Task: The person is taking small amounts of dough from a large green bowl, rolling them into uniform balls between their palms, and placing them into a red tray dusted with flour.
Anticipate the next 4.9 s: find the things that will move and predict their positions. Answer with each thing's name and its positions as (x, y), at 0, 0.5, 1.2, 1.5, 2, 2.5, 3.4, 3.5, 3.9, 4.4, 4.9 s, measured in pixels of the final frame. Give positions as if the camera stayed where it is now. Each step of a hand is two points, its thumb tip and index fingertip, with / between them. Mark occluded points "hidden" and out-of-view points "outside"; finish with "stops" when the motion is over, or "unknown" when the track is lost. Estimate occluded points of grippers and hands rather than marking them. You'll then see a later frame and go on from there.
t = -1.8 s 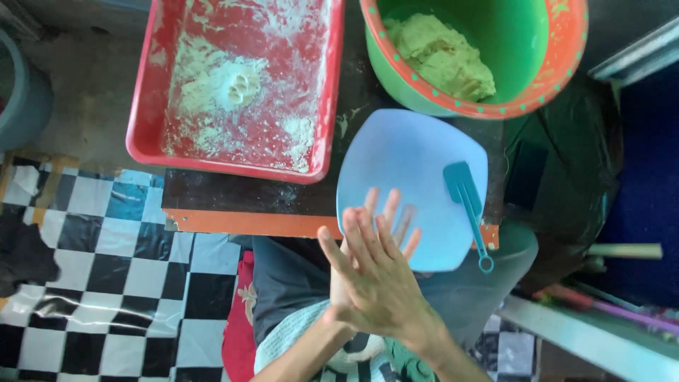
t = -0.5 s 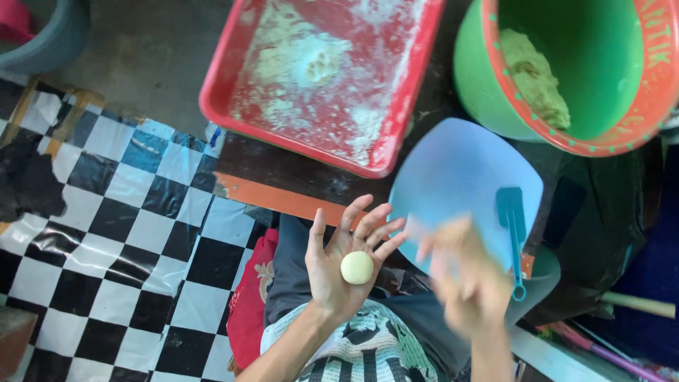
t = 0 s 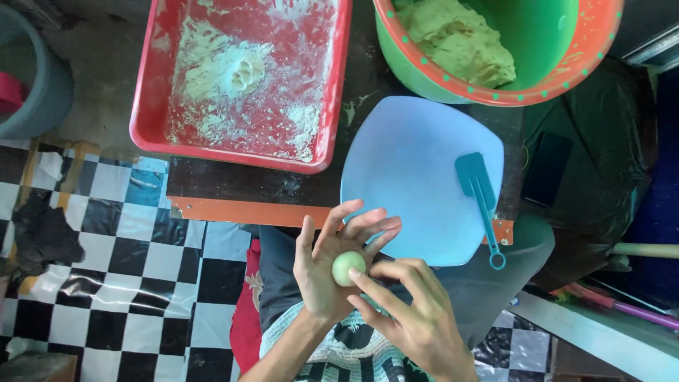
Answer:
small pale dough ball: (348, 268) (355, 284) (350, 279) (354, 275) (354, 278) (351, 272) (341, 271) (336, 271) (311, 259) (292, 258) (285, 260)
left hand: (307, 219)/(362, 207) (324, 225)/(379, 213) (340, 228)/(393, 243) (349, 222)/(397, 239) (356, 228)/(390, 248) (353, 228)/(392, 243) (344, 225)/(378, 241) (340, 226)/(371, 243) (298, 221)/(325, 237) (283, 223)/(297, 259) (277, 222)/(288, 263)
right hand: (356, 296)/(353, 271) (353, 302)/(360, 289) (358, 300)/(355, 287) (359, 291)/(357, 283) (355, 288)/(359, 289) (351, 284)/(356, 284) (340, 281)/(344, 280) (333, 284)/(339, 282) (301, 278)/(311, 266) (292, 270)/(302, 261) (291, 273)/(296, 261)

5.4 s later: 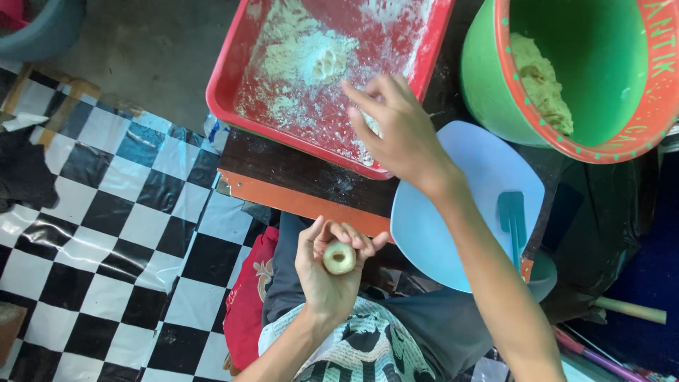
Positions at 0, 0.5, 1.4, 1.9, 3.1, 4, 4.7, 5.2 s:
small pale dough ball: (339, 258) (351, 258) (417, 283) (413, 276) (409, 274) (419, 260) (416, 281) (417, 284)
left hand: (323, 220)/(346, 244) (338, 215)/(373, 243) (411, 242)/(444, 270) (415, 242)/(448, 260) (414, 237)/(439, 267) (391, 238)/(425, 243) (408, 235)/(450, 269) (424, 243)/(465, 285)
right hand: (352, 113)/(344, 80) (349, 73)/(343, 42) (416, 317)/(415, 284) (412, 304)/(413, 277) (406, 294)/(407, 279) (418, 277)/(432, 254) (426, 301)/(428, 287) (416, 302)/(415, 289)

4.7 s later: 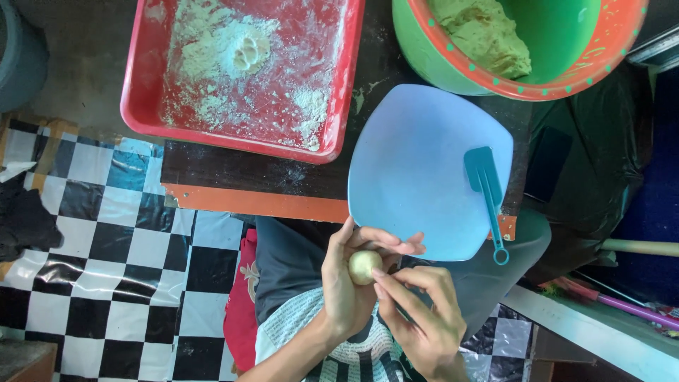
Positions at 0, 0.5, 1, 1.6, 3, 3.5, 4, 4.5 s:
small pale dough ball: (365, 266) (367, 269) (367, 270) (315, 256) (363, 257) (370, 253) (369, 254) (374, 247)
left hand: (351, 220)/(396, 248) (367, 225)/(413, 263) (372, 225)/(412, 263) (308, 216)/(323, 254) (355, 213)/(389, 245) (373, 213)/(401, 243) (373, 215)/(394, 241) (352, 215)/(402, 214)
right hand: (380, 285)/(378, 270) (370, 287)/(371, 274) (361, 298)/(371, 273) (323, 276)/(320, 258) (355, 298)/(365, 256) (364, 295)/(372, 255) (355, 278)/(371, 258) (383, 263)/(382, 241)

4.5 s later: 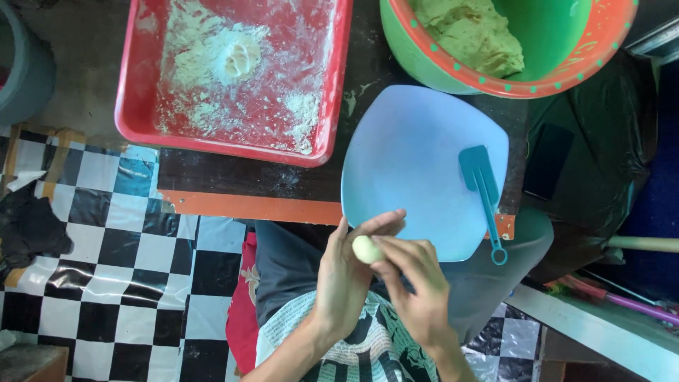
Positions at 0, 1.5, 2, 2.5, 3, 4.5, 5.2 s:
small pale dough ball: (367, 249) (266, 254) (277, 255) (343, 267) (349, 270) (341, 255) (353, 256)
left hand: (344, 218)/(395, 216) (237, 220)/(261, 222) (255, 211)/(286, 223) (332, 219)/(360, 247) (344, 223)/(367, 253) (324, 219)/(355, 249) (332, 218)/(376, 235)
right hand: (376, 265)/(375, 243) (255, 91)/(246, 68) (358, 198)/(343, 202) (339, 297)/(347, 271) (347, 297)/(353, 277) (355, 284)/(359, 264) (345, 274)/(359, 258)

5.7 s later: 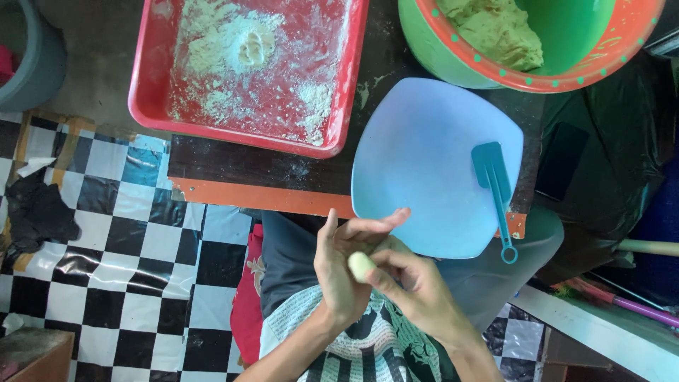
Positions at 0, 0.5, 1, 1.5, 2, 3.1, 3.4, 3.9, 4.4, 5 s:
small pale dough ball: (361, 266) (371, 259) (363, 262) (369, 261) (367, 259) (374, 265) (382, 267) (374, 264) (376, 266) (367, 257)
left hand: (335, 213)/(389, 231) (331, 219)/(379, 225) (350, 218)/(391, 250) (363, 216)/(399, 238) (362, 216)/(389, 244) (358, 210)/(413, 214) (361, 211)/(421, 221) (364, 212)/(418, 221) (374, 217)/(418, 242) (356, 221)/(372, 253)
right hand: (369, 272)/(358, 268) (380, 265)/(378, 245) (376, 288)/(374, 270) (388, 271)/(375, 263) (363, 267)/(371, 256) (406, 282)/(382, 242) (418, 271)/(379, 243) (385, 311)/(381, 273) (364, 297)/(380, 270) (378, 280)/(387, 268)

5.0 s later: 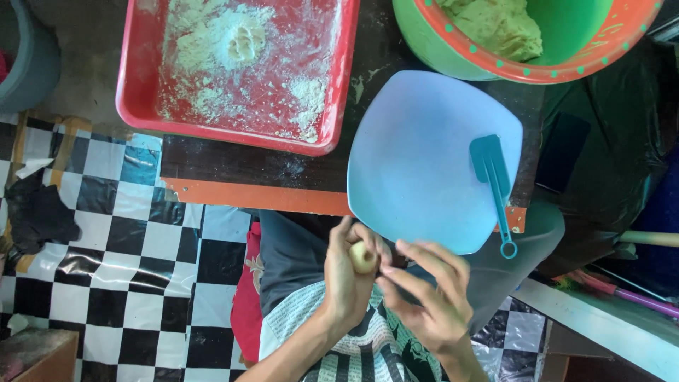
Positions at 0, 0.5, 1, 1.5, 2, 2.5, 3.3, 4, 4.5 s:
small pale dough ball: (363, 256) (380, 257) (377, 261) (373, 258) (386, 266) (389, 273) (336, 253) outside outside
left hand: (351, 219)/(368, 251) (345, 217)/(398, 212) (368, 215)/(412, 249) (368, 215)/(401, 231) (371, 216)/(417, 208) (384, 218)/(429, 224) (296, 209)/(349, 177) (216, 248)/(238, 233) (209, 238)/(226, 225)
right hand: (373, 279)/(383, 267) (392, 265)/(393, 244) (366, 303)/(379, 263) (396, 296)/(383, 257) (457, 279)/(394, 247) (446, 272)/(389, 247) (332, 269)/(348, 232) outside outside

